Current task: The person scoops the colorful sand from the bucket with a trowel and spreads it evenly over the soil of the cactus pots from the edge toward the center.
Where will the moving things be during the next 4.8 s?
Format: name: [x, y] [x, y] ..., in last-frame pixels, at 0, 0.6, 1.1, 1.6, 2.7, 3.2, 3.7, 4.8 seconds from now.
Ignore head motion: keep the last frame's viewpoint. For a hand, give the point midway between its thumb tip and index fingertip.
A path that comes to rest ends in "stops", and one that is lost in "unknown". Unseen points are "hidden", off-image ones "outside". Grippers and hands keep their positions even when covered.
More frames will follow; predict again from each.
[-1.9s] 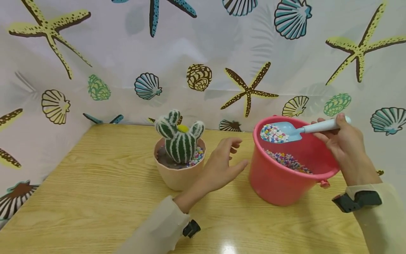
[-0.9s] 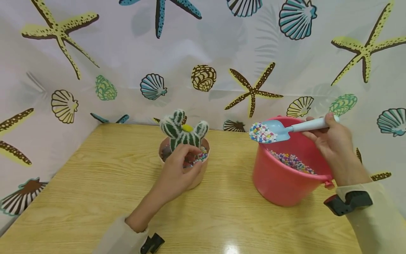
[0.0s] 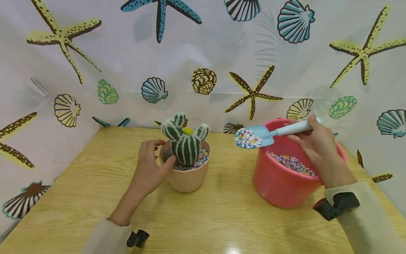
light blue trowel: [273, 133] [262, 134] [256, 134] [252, 133] [248, 133] [244, 133] [240, 135] [236, 135]
left hand: [163, 148] [164, 146] [167, 150] [165, 151] [168, 152] stops
right hand: [287, 115] [276, 115] [270, 115] [267, 114] [262, 113] [258, 114] [254, 114] [246, 114]

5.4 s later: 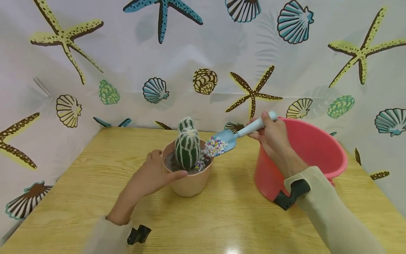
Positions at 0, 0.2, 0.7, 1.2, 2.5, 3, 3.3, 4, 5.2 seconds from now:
light blue trowel: [237, 135] [236, 135] [235, 135] [226, 129] [225, 139] [227, 139] [230, 137] [245, 136] [276, 128]
left hand: [169, 154] [171, 154] [173, 154] [172, 154] [168, 156] [167, 156] [169, 155] [169, 161] [198, 169]
right hand: [245, 114] [244, 114] [241, 113] [228, 107] [225, 112] [228, 112] [233, 111] [250, 110] [285, 103]

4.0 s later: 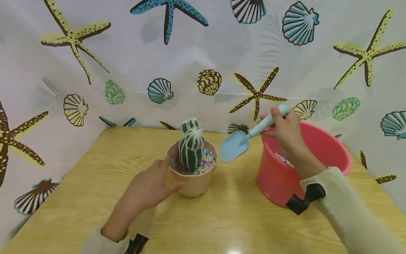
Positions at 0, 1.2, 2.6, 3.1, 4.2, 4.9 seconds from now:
light blue trowel: [249, 136] [280, 129] [309, 131] [313, 139] [316, 145] [318, 145]
left hand: [173, 161] [202, 168] [235, 163] [242, 153] [259, 144] [260, 144]
right hand: [254, 111] [290, 103] [318, 107] [310, 112] [300, 123] [308, 123]

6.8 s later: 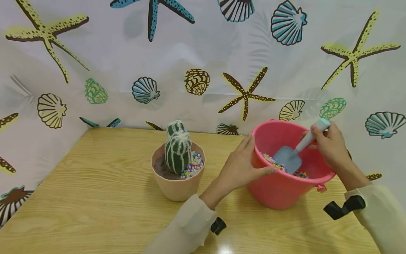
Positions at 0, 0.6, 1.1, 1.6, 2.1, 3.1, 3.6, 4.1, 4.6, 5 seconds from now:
light blue trowel: [296, 151] [294, 152] [293, 152] [291, 149] [292, 145] [296, 140] [295, 136] [290, 137] [283, 136] [276, 137]
left hand: [249, 147] [248, 147] [249, 147] [248, 147] [248, 147] [245, 148] [238, 153] [229, 158] [221, 170] [207, 175]
right hand: [290, 126] [289, 125] [291, 125] [293, 125] [296, 125] [303, 122] [304, 120] [299, 120] [292, 119] [285, 118]

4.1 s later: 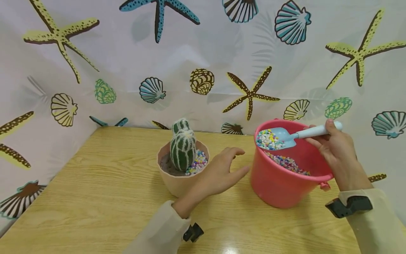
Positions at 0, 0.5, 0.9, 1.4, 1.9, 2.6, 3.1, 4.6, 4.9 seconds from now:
light blue trowel: [294, 136] [287, 134] [280, 136] [269, 137] [264, 139] [257, 140] [254, 139] [252, 143] [252, 143]
left hand: [232, 155] [225, 167] [211, 171] [184, 170] [166, 157] [164, 152] [170, 155] [166, 158] [164, 159]
right hand: [303, 120] [296, 118] [289, 116] [277, 115] [272, 117] [265, 119] [262, 117] [262, 121] [262, 121]

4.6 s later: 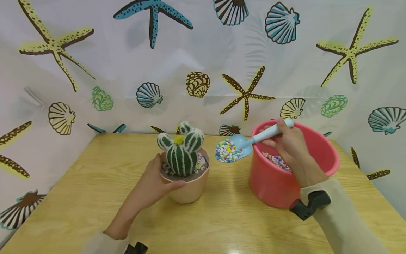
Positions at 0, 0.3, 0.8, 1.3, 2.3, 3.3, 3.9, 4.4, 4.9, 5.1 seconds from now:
light blue trowel: [251, 141] [250, 141] [243, 136] [236, 138] [231, 140] [229, 135] [221, 143] [222, 140] [226, 141] [226, 141]
right hand: [259, 119] [258, 119] [248, 116] [244, 117] [235, 118] [233, 112] [222, 116] [223, 115] [229, 115] [228, 116]

